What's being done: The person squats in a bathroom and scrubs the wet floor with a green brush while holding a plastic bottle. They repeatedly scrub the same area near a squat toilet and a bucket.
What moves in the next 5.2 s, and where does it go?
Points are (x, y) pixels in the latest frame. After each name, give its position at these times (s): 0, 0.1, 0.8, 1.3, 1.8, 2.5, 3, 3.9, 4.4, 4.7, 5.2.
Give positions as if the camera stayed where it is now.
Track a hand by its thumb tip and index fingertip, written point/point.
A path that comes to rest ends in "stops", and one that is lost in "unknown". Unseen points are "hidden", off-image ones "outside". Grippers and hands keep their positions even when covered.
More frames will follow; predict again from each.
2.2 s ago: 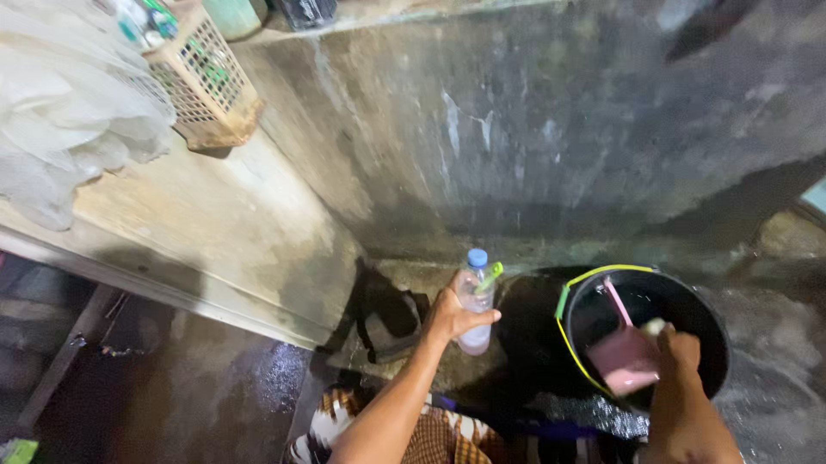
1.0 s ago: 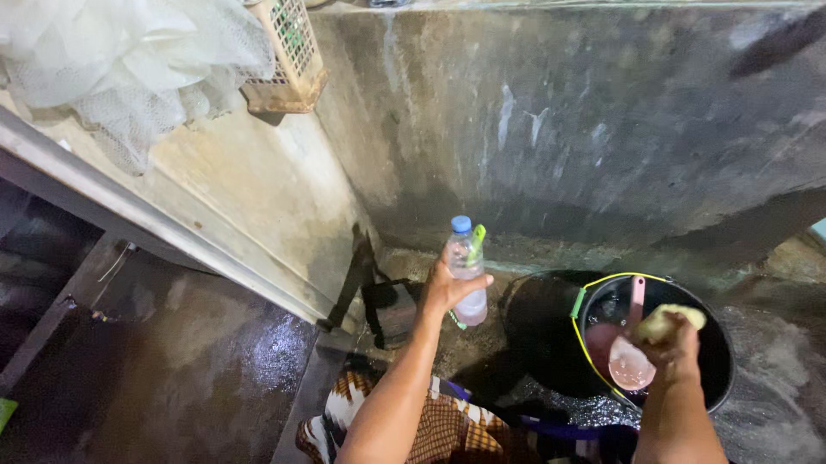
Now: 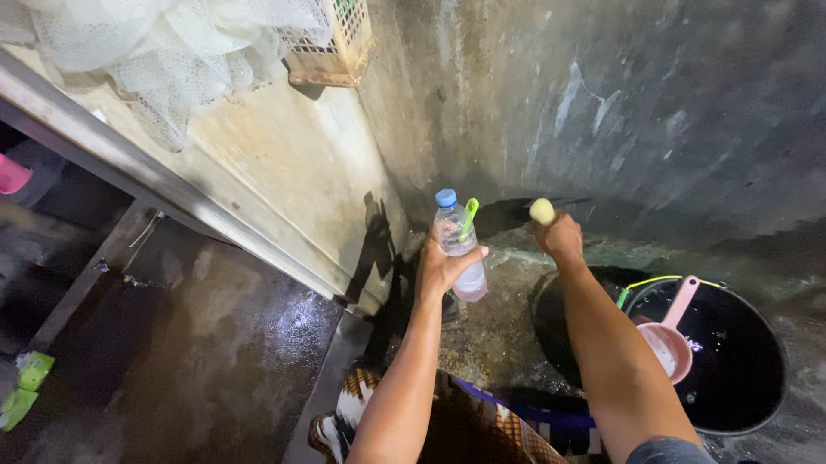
clear plastic bottle with blue cap: (460, 246) (464, 247) (536, 278) (555, 306) (490, 276) (488, 266) (490, 258) (469, 257) (464, 266) (473, 265) (478, 267)
green scrub brush: (467, 224) (472, 225) (555, 258) (584, 295) (579, 324) (570, 313) (526, 324) (497, 277) (580, 291) (571, 295) (611, 298)
yellow sponge: (542, 214) (548, 220) (717, 344) (815, 396) stops
black bucket with yellow handle: (701, 354) (701, 354) (701, 354) (701, 354) (701, 354) (701, 354) (701, 354) (701, 354) (701, 354) (701, 354) (719, 359)
left hand: (484, 252)/(458, 229) (489, 252)/(462, 227) (560, 294)/(544, 251) (575, 327)/(567, 286) (500, 301)/(475, 250) (499, 262)/(506, 248) (506, 269)/(491, 240) (487, 271)/(461, 234) (479, 279)/(454, 238) (485, 282)/(462, 242) (491, 283)/(472, 243)
right hand: (533, 223)/(548, 217) (542, 224)/(551, 219) (682, 319)/(724, 311) (573, 285)/(550, 289) (577, 339)/(571, 328) (583, 356)/(583, 340) (555, 375)/(550, 354) (508, 317)/(513, 304) (570, 337)/(583, 336) (585, 342)/(589, 332) (613, 340)/(618, 338)

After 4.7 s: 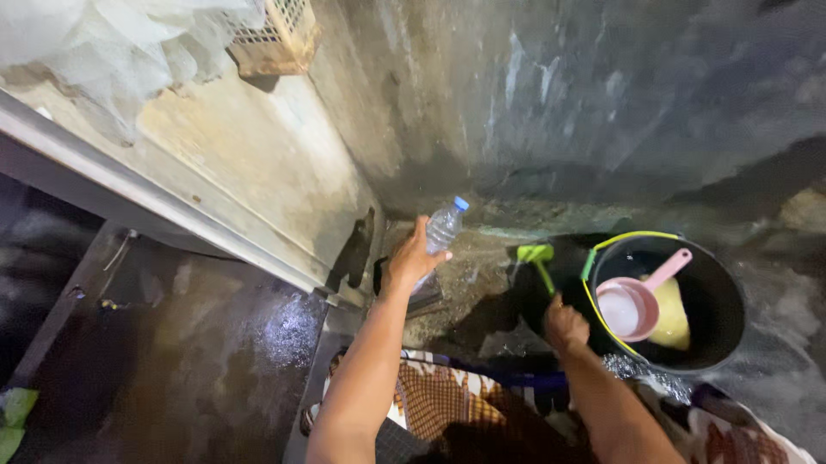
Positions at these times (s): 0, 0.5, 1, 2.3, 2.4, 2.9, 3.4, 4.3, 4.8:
clear plastic bottle with blue cap: (436, 240) (442, 242) (444, 241) (484, 232) (497, 228) (466, 252) (408, 262) (412, 246) (421, 245)
green scrub brush: (539, 263) (576, 261) (604, 260) (521, 324) (493, 346) (572, 307) (494, 325) (568, 271) (476, 248)
black bucket with yellow handle: (665, 303) (672, 302) (718, 293) stops
left hand: (449, 255)/(424, 219) (455, 256)/(434, 219) (457, 256)/(437, 219) (497, 250)/(474, 202) (506, 250)/(489, 217) (470, 276)/(461, 238) (417, 280)/(396, 241) (423, 265)/(403, 229) (426, 269)/(412, 229)
right hand: (555, 306)/(559, 297) (581, 300)/(587, 298) (622, 299)/(626, 307) (576, 360)/(575, 359) (572, 365)/(571, 361) (612, 360)/(608, 344) (564, 372)/(565, 372) (584, 308)/(583, 329) (493, 284)/(495, 279)

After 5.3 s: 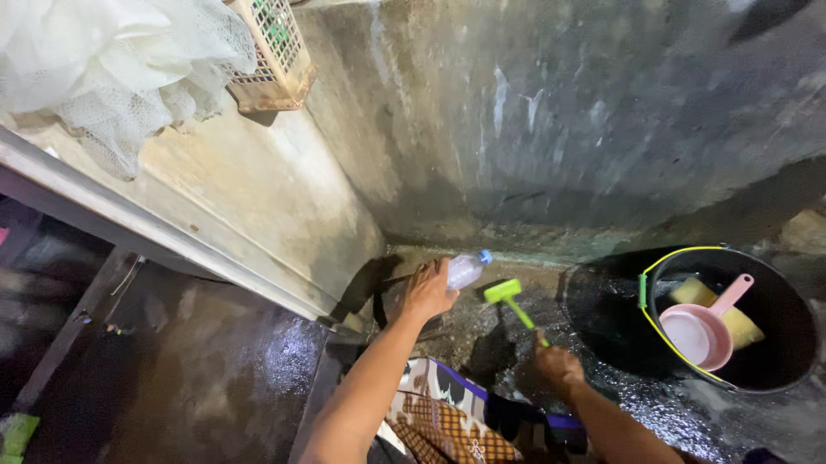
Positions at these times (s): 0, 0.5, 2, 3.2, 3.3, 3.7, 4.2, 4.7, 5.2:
clear plastic bottle with blue cap: (454, 275) (486, 268) (498, 288) (490, 276) stops
green scrub brush: (510, 300) (488, 302) (495, 331) (540, 351) (540, 341) (529, 311) (512, 302) (495, 309) (533, 326)
left hand: (456, 291)/(444, 259) (481, 289)/(472, 259) (493, 307)/(489, 274) (485, 297)/(480, 260) (485, 297)/(480, 264) (488, 295)/(482, 264) (487, 303)/(483, 270) (482, 295)/(479, 266) (487, 298)/(484, 260)
right hand: (549, 353)/(542, 332) (502, 341)/(506, 327) (530, 383)/(527, 355) (558, 396)/(562, 377) (560, 385)/(561, 381) (532, 359)/(535, 355) (523, 332)/(525, 331) (507, 355)/(511, 355) (537, 370)/(541, 363)

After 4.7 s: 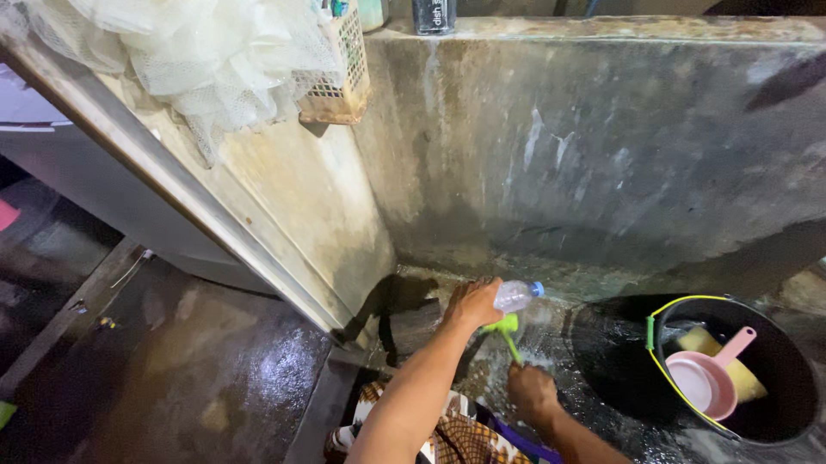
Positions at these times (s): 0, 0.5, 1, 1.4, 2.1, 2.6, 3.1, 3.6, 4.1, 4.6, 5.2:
clear plastic bottle with blue cap: (505, 298) (507, 298) (510, 298) (519, 305) (518, 278) (511, 267) (509, 268) (495, 265) stops
green scrub brush: (505, 331) (541, 351) (578, 316) (606, 335) (522, 338) (588, 364) (552, 337) (506, 311) (484, 329) (491, 323) (493, 327)
left hand: (499, 314)/(497, 286) (502, 317)/(501, 282) (506, 316)/(502, 286) (515, 323)/(507, 285) (527, 290)/(515, 258) (520, 272)/(498, 250) (520, 273)/(492, 245) (504, 277)/(484, 245) stops
right hand: (515, 378)/(518, 378) (544, 395)/(547, 389) (582, 369)/(583, 369) (609, 371)/(615, 373) (540, 396)/(543, 382) (601, 409)/(604, 411) (559, 388)/(563, 382) (521, 341)/(523, 338) (510, 380)/(505, 366) (516, 369)/(515, 362) (523, 383)/(525, 385)

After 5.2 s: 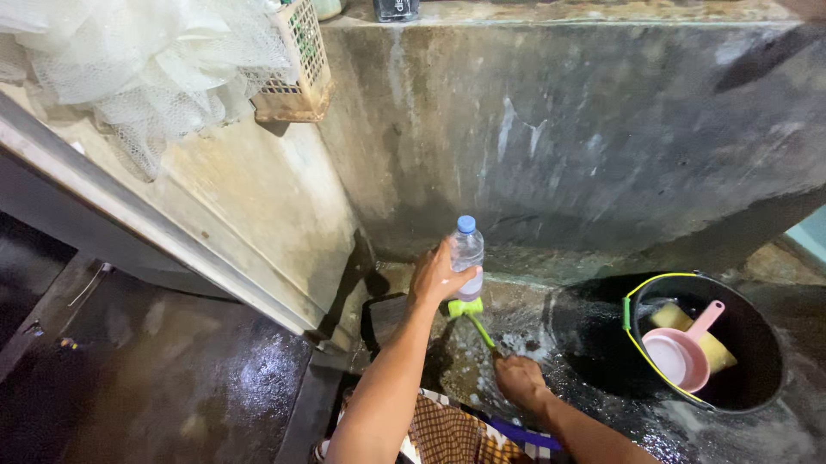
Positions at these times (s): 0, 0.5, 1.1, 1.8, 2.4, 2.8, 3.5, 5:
clear plastic bottle with blue cap: (466, 260) (467, 261) (468, 259) (464, 262) (465, 268) (470, 267) (465, 265) (520, 286)
green scrub brush: (471, 316) (470, 308) (475, 321) (519, 339) (528, 306) (467, 318) (599, 317) (511, 329)
left hand: (476, 271)/(453, 240) (477, 272)/(454, 243) (478, 271)/(454, 241) (474, 273)/(452, 244) (477, 278)/(456, 246) (480, 278)/(457, 248) (475, 276)/(452, 248) (531, 297)/(517, 257)
right hand: (503, 370)/(505, 371) (478, 339)/(479, 337) (508, 379)/(510, 378) (533, 383)/(534, 377) (535, 358)/(537, 346) (479, 354)/(482, 355) (603, 357)/(606, 357) (526, 381)/(526, 368)

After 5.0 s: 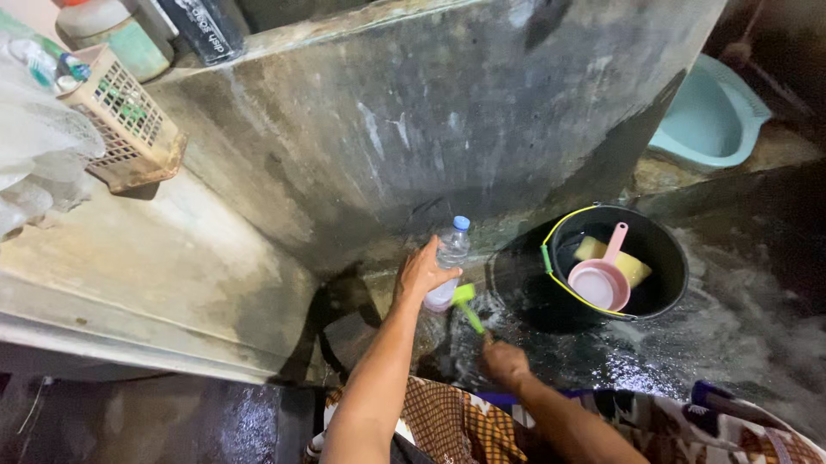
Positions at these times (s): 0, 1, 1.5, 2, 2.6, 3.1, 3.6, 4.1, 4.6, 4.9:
clear plastic bottle with blue cap: (448, 264) (486, 254) (459, 249) (449, 255) (451, 256) (441, 257) (443, 261) (447, 263) (440, 265) (440, 267)
green scrub brush: (465, 305) (485, 312) (480, 314) (534, 294) (466, 316) (494, 306) (508, 306) (463, 327) (469, 311) (469, 288)
left hand: (461, 271)/(439, 238) (498, 263)/(472, 223) (479, 256)/(449, 228) (471, 274)/(440, 234) (463, 271)/(440, 232) (453, 272)/(424, 228) (452, 277)/(429, 235) (456, 280)/(430, 234) (448, 284)/(425, 243) (450, 286)/(420, 239)
right hand: (491, 349)/(489, 337) (526, 359)/(516, 332) (509, 366)/(505, 346) (550, 336)/(554, 324) (510, 373)/(501, 340) (510, 348)/(514, 339) (542, 352)/(538, 330) (481, 371)/(484, 354) (494, 358)/(495, 337) (489, 321)/(491, 313)

